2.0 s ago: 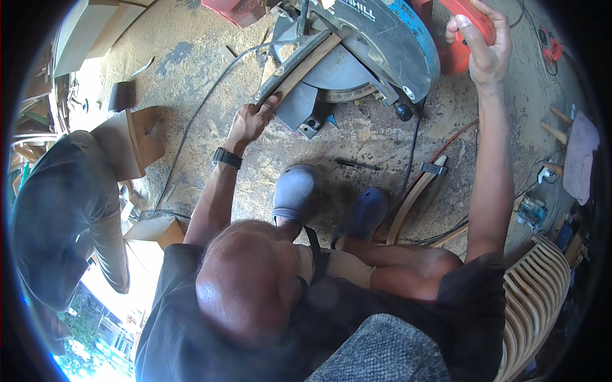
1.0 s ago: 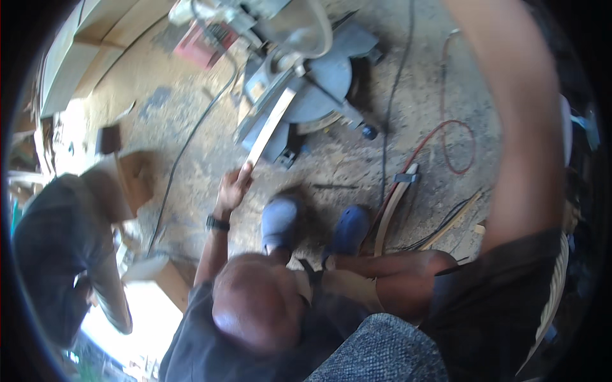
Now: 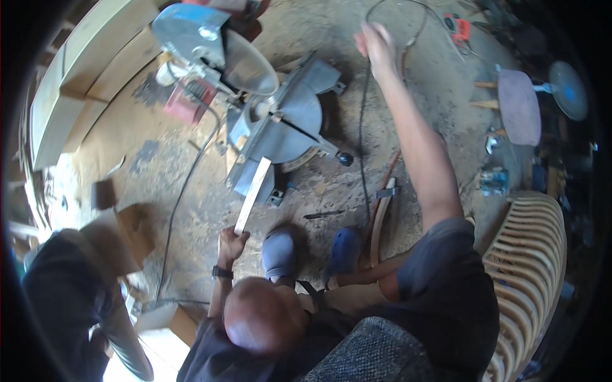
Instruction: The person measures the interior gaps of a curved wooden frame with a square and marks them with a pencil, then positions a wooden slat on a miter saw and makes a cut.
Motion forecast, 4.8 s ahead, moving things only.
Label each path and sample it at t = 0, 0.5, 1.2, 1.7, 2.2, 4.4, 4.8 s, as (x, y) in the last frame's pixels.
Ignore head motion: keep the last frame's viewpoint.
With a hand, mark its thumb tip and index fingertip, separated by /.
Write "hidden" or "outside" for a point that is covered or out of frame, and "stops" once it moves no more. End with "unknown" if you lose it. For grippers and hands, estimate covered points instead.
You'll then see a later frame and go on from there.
long wooden slat: (247, 210) (244, 211) (233, 199) (231, 195) (236, 199) (263, 159) (252, 161)
left hand: (248, 233)/(242, 235) (245, 237)/(239, 238) (235, 224)/(230, 226) (239, 215)/(233, 215) (234, 224)/(234, 227) (238, 184)/(225, 172) (241, 180)/(229, 168)
right hand: (356, 20)/(353, 23) (274, 122)/(280, 108) unknown

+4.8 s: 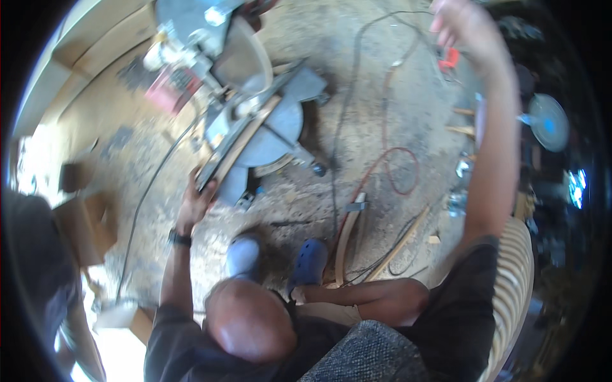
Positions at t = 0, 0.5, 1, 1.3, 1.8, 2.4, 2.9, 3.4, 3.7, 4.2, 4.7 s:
miter saw with red handle: (210, 33) (258, 63) (296, 91) (302, 99) (302, 109) (227, 117) (216, 142) (205, 147) stops
long wooden slat: (228, 162) (228, 166) (223, 174) (224, 174) (220, 170) (189, 223) (188, 234) (191, 232) stops
left hand: (214, 181)/(203, 167) (216, 184)/(202, 172) (216, 185)/(202, 174) (220, 182)/(203, 175) (215, 182)/(197, 177) (195, 189)/(195, 196) (193, 199)/(197, 203) (198, 201)/(199, 205) (193, 197)/(197, 204) stops

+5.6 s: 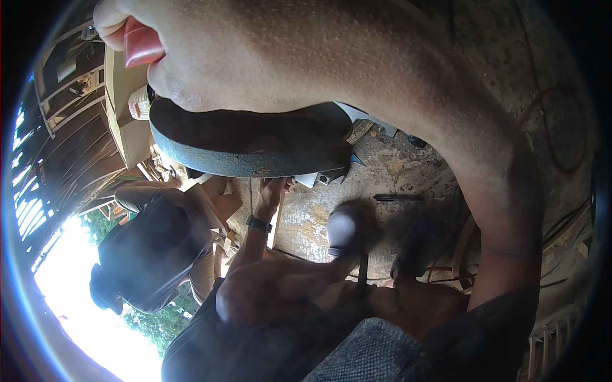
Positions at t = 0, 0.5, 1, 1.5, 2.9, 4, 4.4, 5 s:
miter saw with red handle: (246, 138) (252, 134) (255, 128) (260, 128) (272, 107) (233, 69) (220, 57) (220, 57)
long wooden slat: (280, 204) (279, 202) (280, 202) (280, 202) (280, 198) (308, 167) (310, 178) (310, 173)
left hand: (284, 168)/(289, 173) (284, 166)/(290, 172) (283, 166)/(290, 173) (280, 169)/(288, 173) (278, 164)/(286, 166) (304, 176)/(304, 169) (289, 176)/(297, 180) (296, 178)/(300, 179)
right hand: (185, 74)/(174, 62) (203, 70)/(192, 56) (243, 71)/(235, 52) (255, 77)/(251, 58) (268, 66)/(275, 47) unknown

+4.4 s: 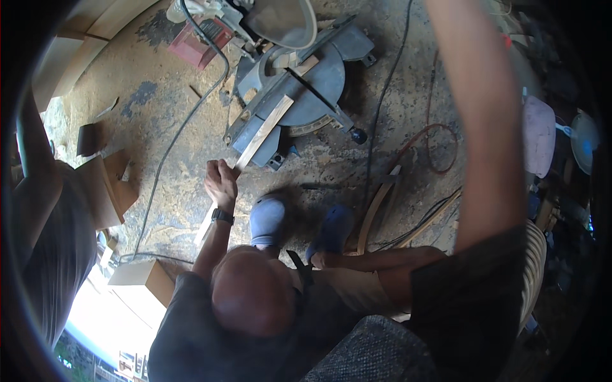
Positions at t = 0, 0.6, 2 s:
miter saw with red handle: (263, 13) (263, 13) outside

